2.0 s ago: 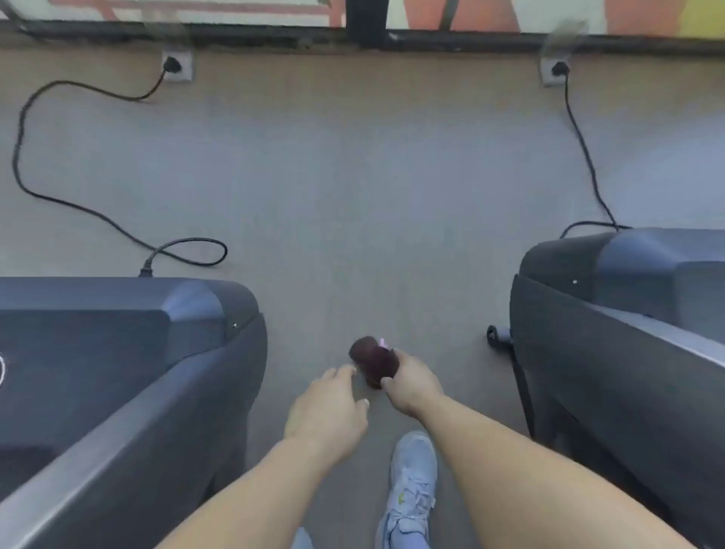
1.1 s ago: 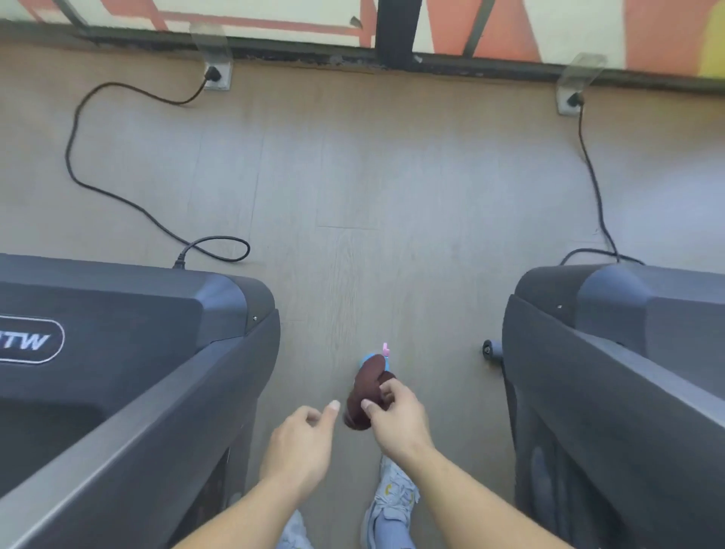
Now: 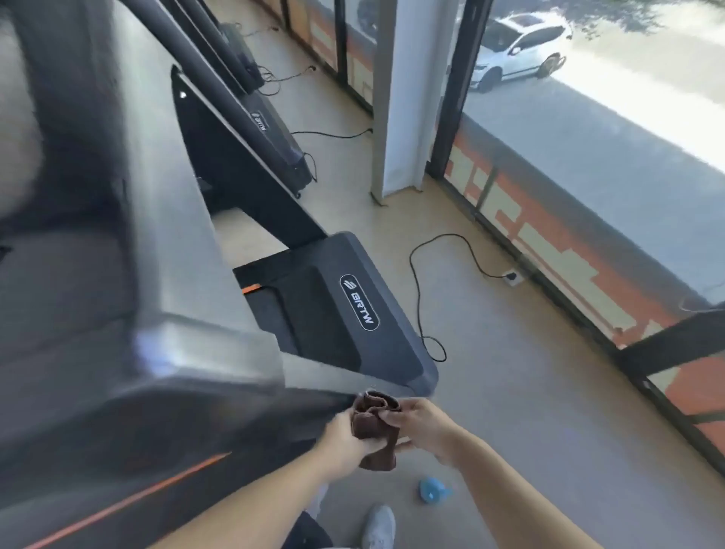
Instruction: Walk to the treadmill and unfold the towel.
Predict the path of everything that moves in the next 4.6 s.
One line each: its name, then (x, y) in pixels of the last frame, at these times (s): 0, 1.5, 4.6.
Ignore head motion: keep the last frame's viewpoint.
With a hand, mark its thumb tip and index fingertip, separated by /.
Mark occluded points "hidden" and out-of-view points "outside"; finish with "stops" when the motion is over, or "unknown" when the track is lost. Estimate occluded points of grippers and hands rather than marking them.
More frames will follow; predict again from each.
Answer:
brown towel: (375, 428) outside hidden
left hand: (381, 448)/(375, 425) outside unknown
right hand: (385, 420)/(375, 421) outside unknown

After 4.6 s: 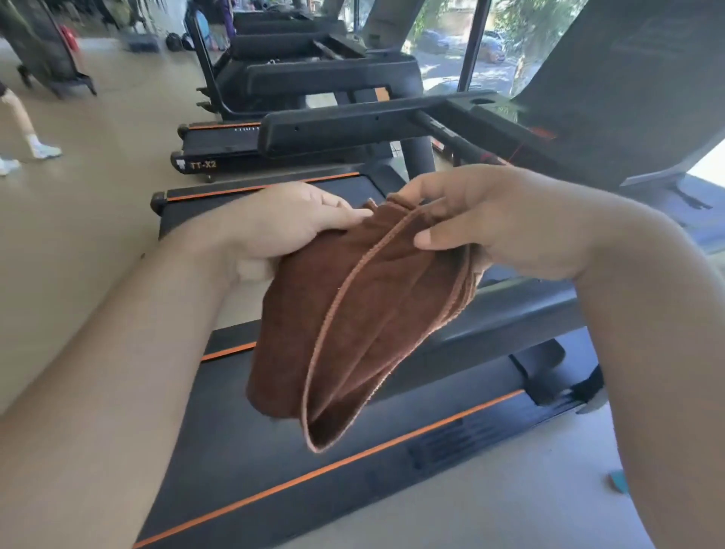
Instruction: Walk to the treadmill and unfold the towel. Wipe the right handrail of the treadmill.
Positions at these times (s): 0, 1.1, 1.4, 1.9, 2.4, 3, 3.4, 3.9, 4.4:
brown towel: (357, 311) (425, 347) (472, 362) (450, 287) (511, 285) (611, 257) (524, 281) (554, 274) (561, 268)
left hand: (379, 219)/(362, 238) (392, 231)/(397, 258) (413, 209)/(418, 230) (405, 211)/(407, 245) (479, 247)/(482, 277) (514, 208)/(517, 223) (499, 230)/(500, 248) (482, 210)/(488, 223) (431, 222)/(438, 234)
right hand: (421, 245)/(388, 231) (379, 284)/(380, 288) (424, 299)/(428, 302) (445, 264)/(530, 266) (486, 287)/(580, 280) (604, 241)/(701, 256) (497, 262)/(536, 298) (510, 285)/(592, 253) (536, 251)/(603, 286)

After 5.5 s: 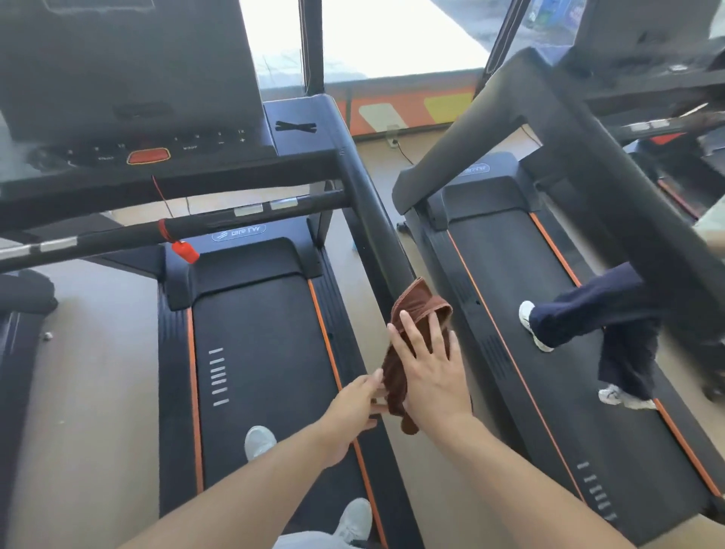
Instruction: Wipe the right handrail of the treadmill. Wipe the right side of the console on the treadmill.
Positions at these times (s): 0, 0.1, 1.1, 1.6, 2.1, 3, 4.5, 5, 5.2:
brown towel: (416, 345) (406, 324) (334, 176) (298, 114) (294, 114) (284, 117) (295, 155) (330, 62) outside
left hand: (380, 369)/(393, 378) (367, 352)/(379, 362) (286, 149)/(294, 151) (274, 155)/(286, 163) (264, 152)/(275, 162) (234, 162)/(247, 170) (244, 118)/(263, 129) (277, 53)/(284, 43) (274, 13)/outside
right hand: (400, 386)/(395, 322) (391, 353)/(395, 289) (339, 162)/(350, 134) (301, 93)/(316, 85) (271, 123)/(266, 108) (264, 106)/(262, 95) (359, 127)/(350, 115) outside outside

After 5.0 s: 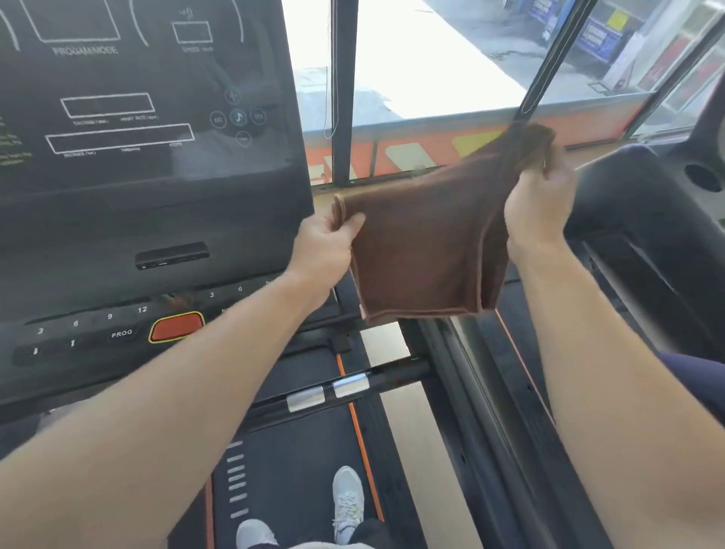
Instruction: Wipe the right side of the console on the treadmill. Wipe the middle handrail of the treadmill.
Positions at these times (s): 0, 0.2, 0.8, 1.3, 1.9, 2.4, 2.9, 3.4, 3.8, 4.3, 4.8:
brown towel: (436, 232) (459, 157) (382, 274) (371, 254) (377, 260) (382, 243) (434, 345) (420, 355) (414, 354) (292, 411) (375, 386)
left hand: (361, 216)/(373, 208) (364, 172)/(375, 156) (344, 363)/(370, 363) (328, 352)/(350, 349) (318, 366)/(342, 361) (289, 394)/(314, 389) (319, 423)/(339, 431) (251, 458)/(269, 461) (268, 450)/(292, 446) (193, 465)/(181, 417) (208, 488)/(194, 421)
right hand: (533, 145)/(511, 145) (566, 125)/(543, 117) (380, 281)/(409, 253) (338, 247)/(342, 222) (375, 252)/(392, 229) (392, 219)/(412, 220) (433, 364)/(463, 335) (420, 366)/(414, 337) (396, 352)/(378, 340) (228, 419)/(219, 400) (362, 361)/(381, 373)

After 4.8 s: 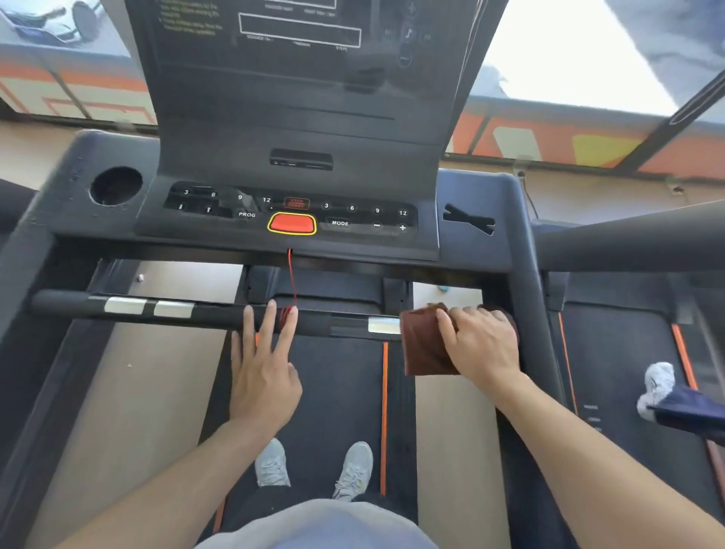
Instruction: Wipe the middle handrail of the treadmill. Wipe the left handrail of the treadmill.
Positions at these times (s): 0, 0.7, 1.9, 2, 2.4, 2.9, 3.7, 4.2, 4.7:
brown towel: (447, 340) (384, 328) (451, 336) (444, 324) (298, 388) (202, 426) (141, 324) (121, 324) (197, 330)
left hand: (282, 368)/(287, 309) (291, 375)/(278, 311) (301, 366)/(284, 306) (309, 356)/(294, 311) (291, 367)/(307, 366) (166, 392)/(222, 388) (32, 352)/(30, 345) (47, 394)/(47, 389) (140, 399)/(141, 394)
right hand: (445, 311)/(455, 331) (378, 312)/(398, 328) (446, 310)/(442, 317) (453, 301)/(440, 312) (307, 427)/(317, 437) (187, 368)/(205, 365) (81, 319)/(137, 296) (43, 282)/(86, 288) (126, 312)/(180, 315)

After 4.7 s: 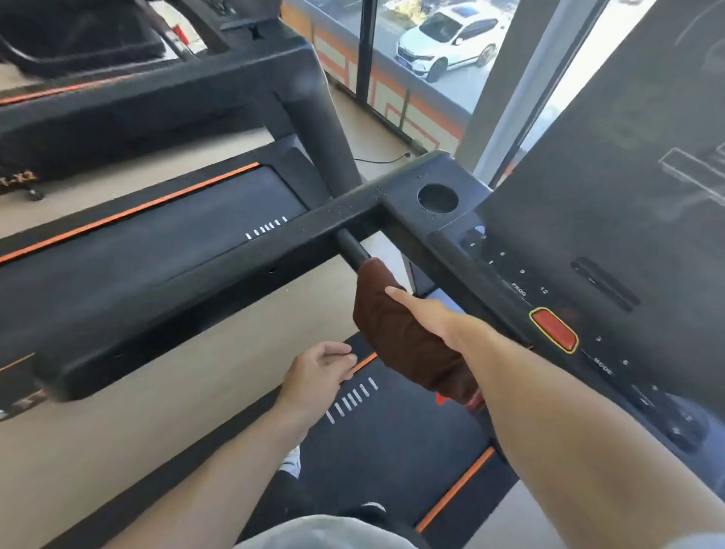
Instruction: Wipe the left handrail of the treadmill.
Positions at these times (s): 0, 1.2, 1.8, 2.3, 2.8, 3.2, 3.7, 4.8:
brown towel: (406, 336) (353, 282) (405, 327) (411, 335) (421, 355) (382, 305) (393, 177) (400, 206)
left hand: (351, 354)/(352, 351) (307, 334)/(310, 332) (334, 353)/(336, 352) (379, 413)/(383, 415) (393, 329)/(379, 318) (391, 323)/(396, 327) (378, 156)/(370, 155) (347, 185)/(350, 175)
right hand: (385, 287)/(398, 313) (343, 237)/(356, 245) (401, 282)/(395, 317) (404, 328)/(429, 330) (414, 326)/(437, 338) (403, 317)/(383, 298) (430, 153)/(434, 118) (380, 165)/(378, 162)

